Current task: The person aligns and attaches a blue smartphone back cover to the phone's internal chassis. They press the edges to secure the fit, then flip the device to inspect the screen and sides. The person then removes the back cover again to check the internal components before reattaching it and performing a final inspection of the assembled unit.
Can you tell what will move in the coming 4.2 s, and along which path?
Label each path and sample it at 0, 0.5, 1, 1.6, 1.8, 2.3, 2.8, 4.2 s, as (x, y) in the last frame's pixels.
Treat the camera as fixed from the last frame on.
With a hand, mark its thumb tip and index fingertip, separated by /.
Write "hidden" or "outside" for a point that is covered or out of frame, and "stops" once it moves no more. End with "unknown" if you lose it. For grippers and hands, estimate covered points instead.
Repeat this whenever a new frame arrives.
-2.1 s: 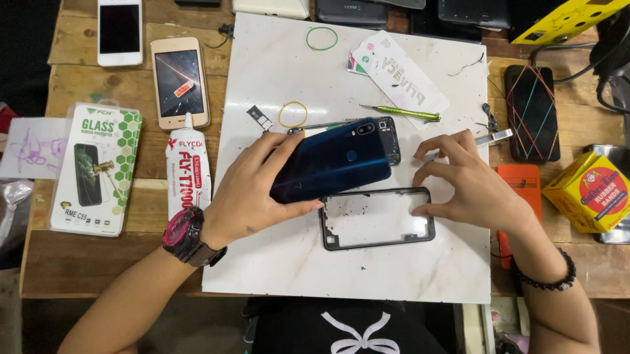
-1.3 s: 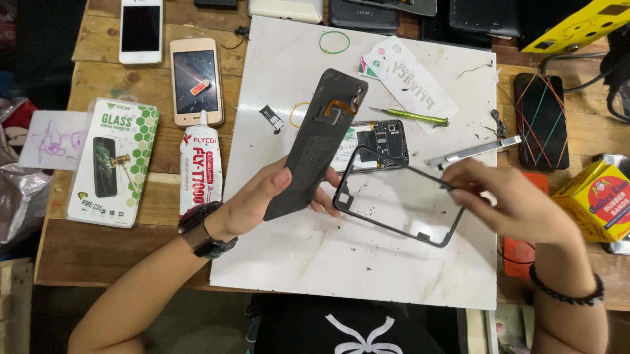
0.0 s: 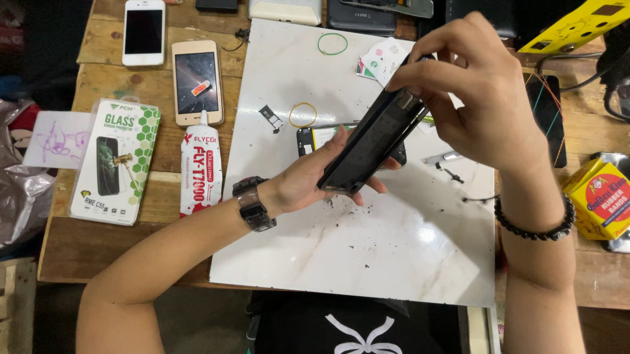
blue phone back cover: (377, 135) (371, 70) (365, 92) (364, 104) (364, 103) (371, 60) (367, 54) (371, 60)
black phone rim frame: (372, 128) (375, 76) (367, 94) (365, 106) (365, 104) (373, 64) (368, 57) (370, 63)
left hand: (336, 126)/(389, 133) (349, 102)/(370, 63) (339, 89)/(363, 110) (334, 89)/(365, 110) (336, 95)/(361, 120) (351, 115)/(361, 48) (347, 108)/(360, 51) (353, 135)/(334, 27)
right hand: (423, 78)/(401, 82) (449, 14)/(440, 11) (429, 39)/(437, 20) (433, 52)/(434, 42) (429, 51)/(430, 44) (448, 43)/(448, 19) (434, 62)/(443, 25) (452, 49)/(438, 48)

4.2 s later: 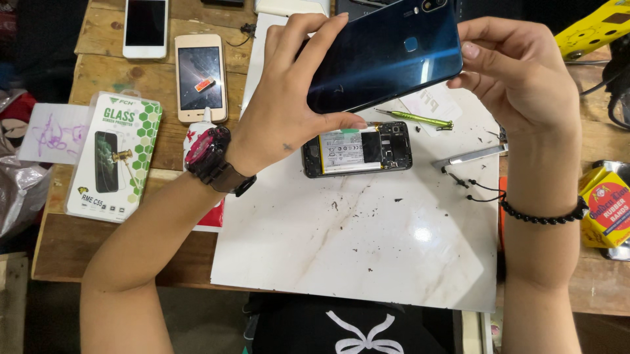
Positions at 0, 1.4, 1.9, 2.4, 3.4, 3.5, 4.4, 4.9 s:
blue phone back cover: (382, 55) (368, 63) (366, 63) (363, 77) (361, 83) (365, 86) (437, 48) (470, 33)
black phone rim frame: (382, 58) (368, 65) (366, 65) (363, 78) (361, 82) (365, 84) (369, 79) (372, 79)
left hand: (361, 132)/(347, 20) (313, 99)/(333, 27) (309, 95)/(330, 31) (339, 119)/(343, 36) (340, 120)/(351, 43) (341, 125)/(352, 46) (343, 121)/(344, 22) (349, 118)/(339, 8)
right hand: (466, 47)/(450, 45) (434, 62)/(436, 43) (417, 94)/(429, 23) (417, 110)/(425, 22) (409, 112)/(414, 42) (414, 116)/(424, 47) (496, 89)/(517, 17) (565, 34)/(558, 33)

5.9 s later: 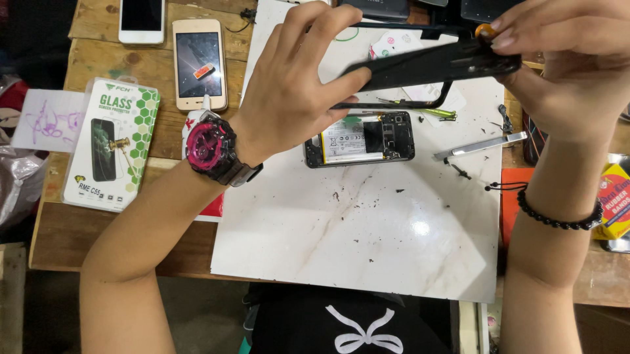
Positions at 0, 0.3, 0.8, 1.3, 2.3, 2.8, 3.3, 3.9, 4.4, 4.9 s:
blue phone back cover: (431, 67) (419, 62) (481, 38) (540, 14) (519, 24) (515, 27) (472, 44) (421, 56) (408, 57) (403, 59)
black phone rim frame: (389, 64) (396, 51) (388, 42) (395, 71) (409, 126) (409, 152) (386, 54) (388, 63) stops
left hand: (341, 110)/(354, 80) (337, 78)/(357, 56) (338, 99)/(347, 11) (360, 116)/(348, 19) (335, 163)/(381, 70) (336, 180)/(389, 80) (352, 113)/(306, 3) (353, 111)/(293, 9) (356, 114)/(303, 13) (355, 114)/(304, 11)
right hand: (493, 54)/(506, 51) (492, 56)/(505, 58) (582, 45)/(609, 25) (566, 59)/(594, 37) (548, 86)/(573, 63) (548, 76)/(572, 50) (543, 53)/(567, 21) (510, 59)/(533, 35) (489, 57)/(519, 35) (488, 63)/(515, 48)

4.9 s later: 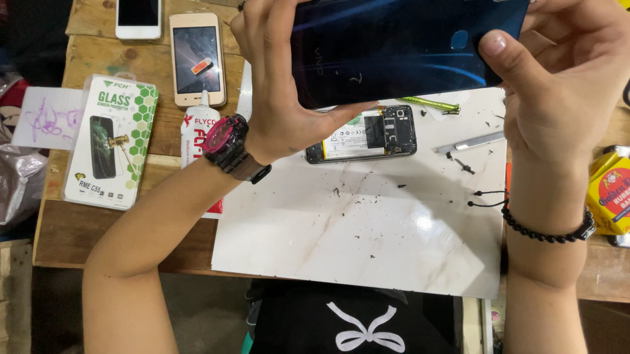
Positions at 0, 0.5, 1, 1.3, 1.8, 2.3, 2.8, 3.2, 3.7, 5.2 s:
blue phone back cover: (406, 49) (518, 17) (434, 65) (422, 70) (419, 64) (418, 71) (422, 72) (423, 82) (374, 87) (385, 113)
black phone rim frame: (394, 54) (369, 28) (394, 58) (399, 60) (404, 56) (401, 58) (395, 56) (394, 59) (372, 75) (385, 121)
left hand: (356, 108)/(300, 0) (327, 21)/(376, 25) (327, 37)/(391, 55) (341, 49)/(399, 48) (365, 74)/(397, 100) (375, 117)/(387, 110) (376, 119)/(390, 87) (371, 122)/(388, 91) (373, 141)/(356, 19) (371, 166)/(361, 112)
right hand: (496, 51)/(525, 35) (550, 39)/(576, 19) (515, 36)/(525, 19) (497, 41)/(516, 15) (490, 48)/(510, 30) (496, 34)/(518, 12) (511, 33)/(520, 19) (497, 46)/(499, 32) (444, 63)/(435, 61) (411, 129)/(414, 120)

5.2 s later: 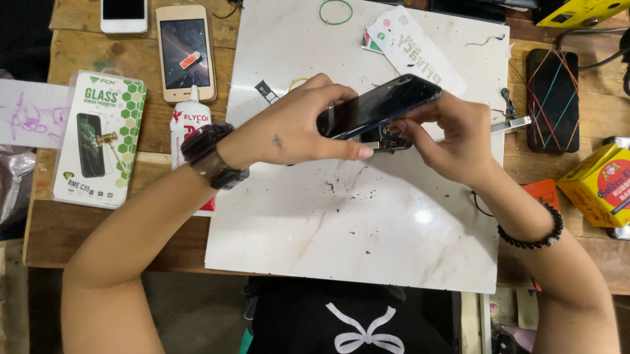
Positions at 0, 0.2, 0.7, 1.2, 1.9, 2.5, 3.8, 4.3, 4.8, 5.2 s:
black phone rim frame: (379, 114) (382, 111) (380, 104) (375, 104) stops
left hand: (364, 163)/(354, 104) (369, 156)/(353, 90) (357, 152)/(362, 83) (347, 146)/(360, 81) (348, 136)/(363, 71) (347, 135)/(362, 72) (348, 134)/(360, 72) (347, 136)/(359, 72) (355, 143)/(359, 75) (356, 144)/(359, 74)
right hand: (406, 122)/(409, 113) (399, 124)/(396, 109) (403, 126)/(397, 116) (398, 133)/(395, 125) (391, 140)/(395, 133) (399, 140)/(400, 136) (395, 141)/(400, 135) (391, 142)/(402, 140) stops

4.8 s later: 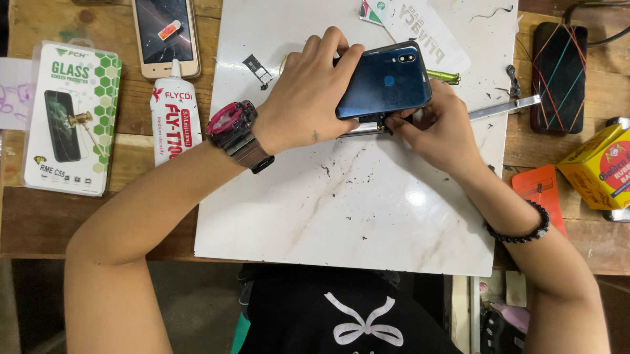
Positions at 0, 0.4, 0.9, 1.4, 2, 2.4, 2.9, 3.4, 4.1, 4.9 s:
blue phone back cover: (370, 84) (370, 84) (370, 83) (372, 84) (372, 84) (372, 84) (371, 88) (365, 98) stops
black phone rim frame: (371, 82) (371, 82) (371, 81) (373, 82) (373, 82) (373, 82) (372, 87) (366, 100) stops
left hand: (352, 124)/(359, 49) (354, 125)/(359, 48) (353, 126)/(357, 49) (356, 129)/(359, 49) (356, 132)/(359, 49) (357, 132)/(360, 49) (361, 145)/(360, 54) (362, 153)/(360, 65) (356, 144)/(349, 67) (352, 137)/(356, 62)
right hand: (391, 124)/(402, 122) (391, 122)/(403, 123) (393, 125)/(401, 120) (394, 123)/(405, 121) (393, 124)/(407, 121) (393, 124)/(405, 116) (408, 128)/(417, 100) (406, 135)/(410, 51) (402, 134)/(402, 47) (402, 135)/(393, 61)

